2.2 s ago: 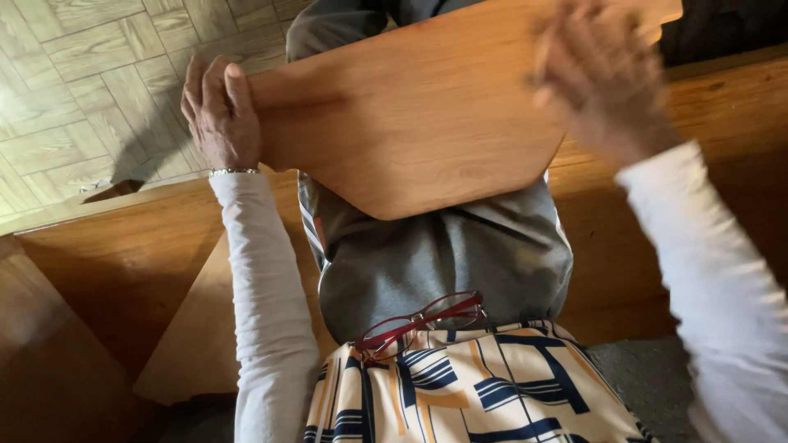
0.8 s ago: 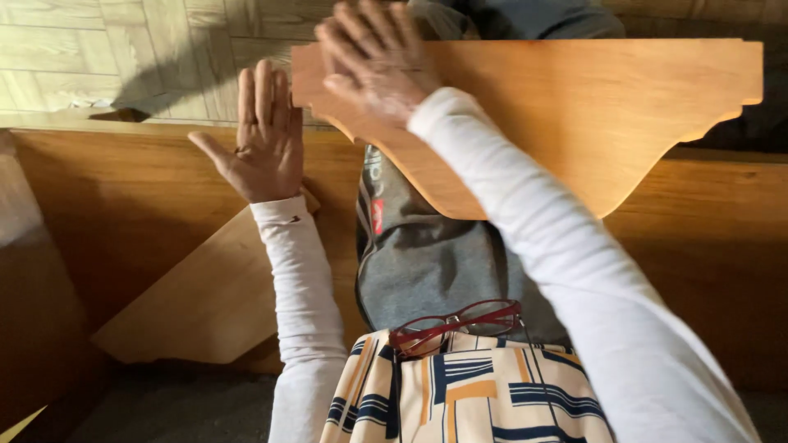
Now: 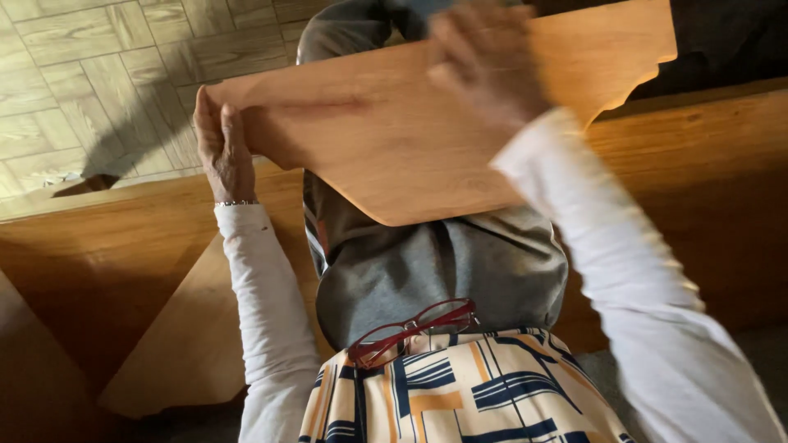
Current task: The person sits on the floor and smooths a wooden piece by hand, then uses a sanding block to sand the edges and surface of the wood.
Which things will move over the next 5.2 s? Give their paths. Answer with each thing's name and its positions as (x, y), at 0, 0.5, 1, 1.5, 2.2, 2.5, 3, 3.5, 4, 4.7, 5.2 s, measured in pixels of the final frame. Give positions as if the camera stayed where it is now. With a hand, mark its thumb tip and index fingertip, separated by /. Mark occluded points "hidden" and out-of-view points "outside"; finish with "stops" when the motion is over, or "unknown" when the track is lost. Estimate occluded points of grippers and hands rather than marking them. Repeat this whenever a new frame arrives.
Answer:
shaped wooden board: (437, 117) (432, 118) (425, 115) (426, 117) (450, 109) (444, 117) (442, 116) (452, 116) (450, 114) (469, 108) (451, 123)
small sanding block: hidden (625, 44) (441, 70) (458, 72) (483, 76) (493, 77) (620, 54) hidden hidden hidden (556, 162)
left hand: (225, 108)/(202, 88) (204, 106)/(195, 82) (153, 130)/(196, 84) (139, 147)/(204, 92) (157, 139)/(196, 94) (264, 109)/(248, 74) (275, 114)/(229, 78) (192, 139)/(172, 119) (171, 169)/(162, 145) (257, 93)/(232, 62) (284, 95)/(245, 63)
right hand: (436, 66)/(438, 31) (595, 45)/outside (424, 101)/(418, 47) (258, 153)/(228, 101) (318, 161)/(298, 112) (470, 118)/(472, 70) (594, 78)/(612, 18) (394, 171)/(378, 115) (234, 183)/(201, 134) (330, 210)/(309, 163) (523, 219)/(513, 159)

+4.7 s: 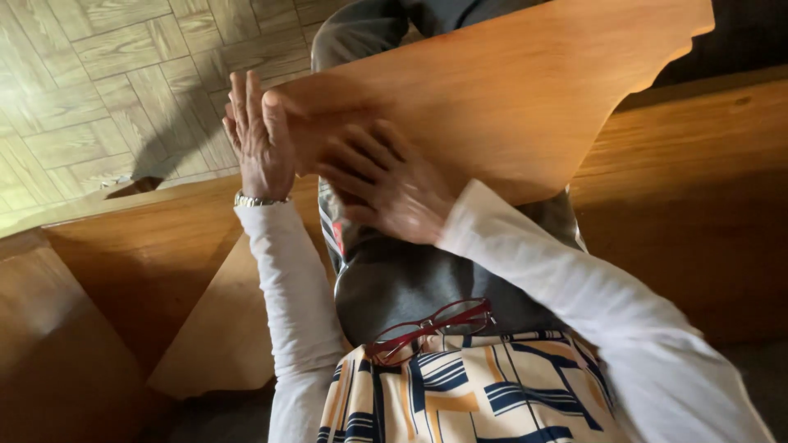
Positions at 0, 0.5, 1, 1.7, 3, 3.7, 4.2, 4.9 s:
shaped wooden board: (483, 105) (466, 120) (463, 119) (444, 111) (455, 122) (444, 122) (449, 122) (451, 121)
small sanding block: hidden (573, 160) (497, 171) hidden (603, 37) hidden hidden (657, 25)
left hand: (269, 101)/(247, 72) (298, 100)/(261, 71) (229, 105)/(215, 73) (175, 135)/(185, 98) (239, 92)/(210, 74) (181, 164)/(206, 137) (180, 147)/(173, 115) (274, 95)/(233, 68)
right hand: (341, 213)/(319, 168) (537, 221)/(526, 158) (472, 231)/(451, 175) (252, 165)/(227, 117) (577, 68)/(591, 7) (309, 139)/(281, 93) (255, 187)/(227, 147) (623, 58)/outside

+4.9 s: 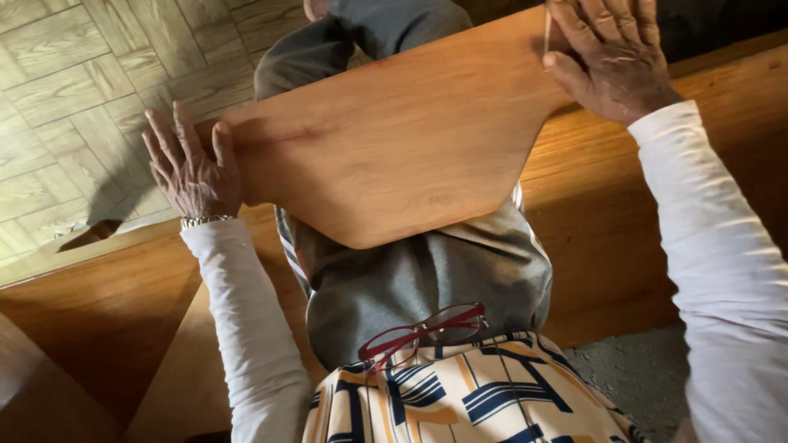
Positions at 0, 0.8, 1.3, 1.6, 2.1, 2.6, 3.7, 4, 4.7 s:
shaped wooden board: (404, 135) (391, 142) (403, 137) (415, 133) (406, 142) (396, 145) (401, 140) (424, 131) (412, 146)
small sanding block: (576, 33) hidden hidden hidden hidden (542, 64) (338, 159) (286, 183) (493, 175)
left hand: (222, 129)/(175, 107) (109, 204)/(125, 168) (160, 177)/(140, 148) (219, 139)/(194, 112) (244, 126)/(202, 103) (230, 125)/(197, 106) (158, 144)/(163, 111) (217, 134)/(210, 112) (224, 125)/(208, 110)
right hand: (550, 65)/(555, 6) (307, 173)/(273, 131) (179, 207)/(162, 166) (291, 159)/(279, 107) (521, 59)/(530, 29) (513, 96)/(532, 36) (228, 211)/(191, 167) (296, 241)/(264, 197) (477, 233)/(457, 176)

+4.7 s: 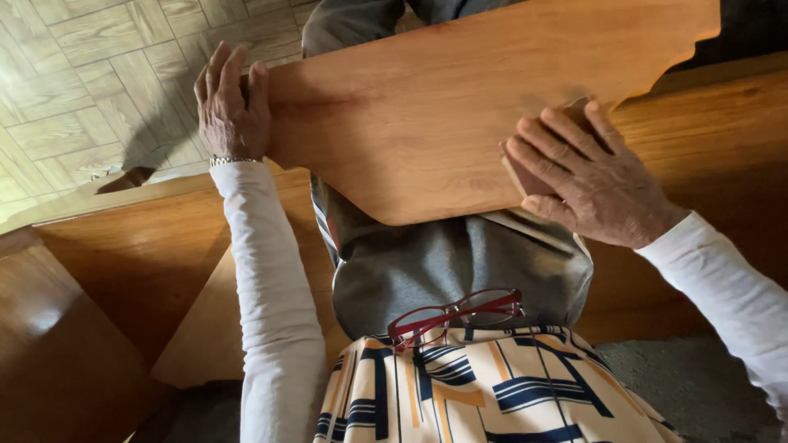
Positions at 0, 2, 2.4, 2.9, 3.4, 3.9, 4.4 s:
small sanding block: (549, 148) (648, 13) hidden hidden hidden (649, 9) (576, 20)
left hand: (260, 67)/(244, 49) (252, 64)/(231, 46) (232, 68)/(213, 40) (167, 84)/(160, 45) (239, 72)/(214, 50) (249, 69)/(222, 51) (149, 94)/(160, 49)
right hand: (519, 211)/(508, 145) outside (483, 40)/outside (265, 119)/(249, 64) (345, 117)/(330, 70) (621, 33)/outside (542, 50)/outside

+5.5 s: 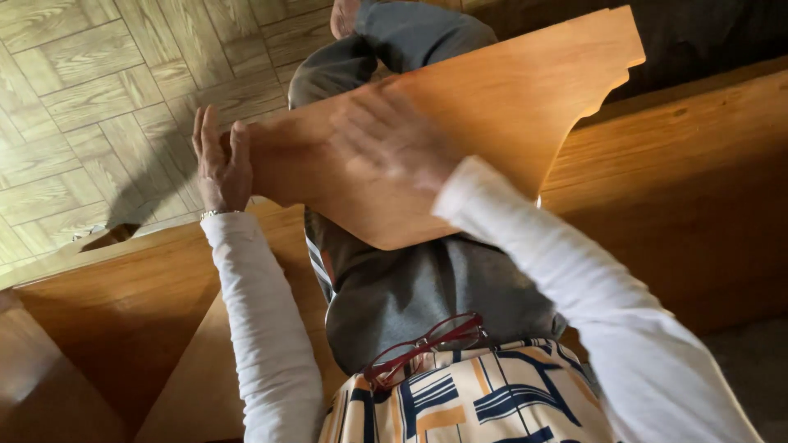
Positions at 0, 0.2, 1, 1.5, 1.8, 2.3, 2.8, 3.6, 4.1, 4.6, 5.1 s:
shaped wooden board: (433, 141) (432, 145) (421, 148) (418, 141) (428, 142) (424, 147) (426, 147) (434, 144) (431, 145) (420, 151) (428, 149)
small sanding block: hidden hidden (463, 71) (492, 63) (510, 58) (539, 50) (536, 68) hidden hidden (585, 61) (378, 145)
left hand: (242, 123)/(212, 106) (241, 123)/(219, 109) (173, 126)/(196, 117) (140, 146)/(175, 101) (177, 130)/(194, 118) (222, 121)/(229, 150) (184, 122)/(222, 116) (149, 164)/(232, 127) (233, 123)/(243, 139) (213, 134)/(232, 130) (182, 125)/(252, 138)
right hand: (347, 174)/(334, 128) (469, 100)/(471, 74) (438, 90)/(451, 41) (220, 179)/(203, 147) (256, 169)/(258, 124) (516, 73)/(539, 21) (505, 89)/(529, 38) (236, 219)/(212, 175) (413, 170)/(406, 129) (558, 84)/(574, 33) (360, 191)/(345, 141)

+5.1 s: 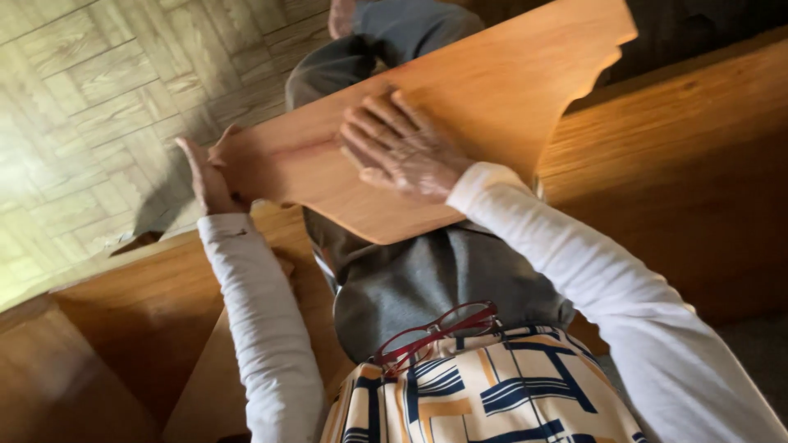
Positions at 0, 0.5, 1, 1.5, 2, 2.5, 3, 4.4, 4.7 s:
small sanding block: (376, 133) (416, 115) (460, 95) (510, 73) (529, 57) (546, 43) (560, 31) hidden (595, 35)
left hand: (183, 120)/(252, 132) (213, 124)/(251, 119) (234, 130)/(246, 124) (220, 128)/(235, 122) (225, 129)/(238, 121) (231, 127)/(243, 122) (225, 133)/(242, 126) (213, 140)/(248, 131) (209, 137)/(242, 125)
right hand: (361, 180)/(343, 131) (271, 215)/(248, 174) (504, 79)/(497, 53) (481, 95)/(490, 50) (314, 236)/(291, 189) (464, 196)/(454, 154) (539, 42)/(555, 20) (416, 102)/(418, 55) (577, 37)/(605, 7)

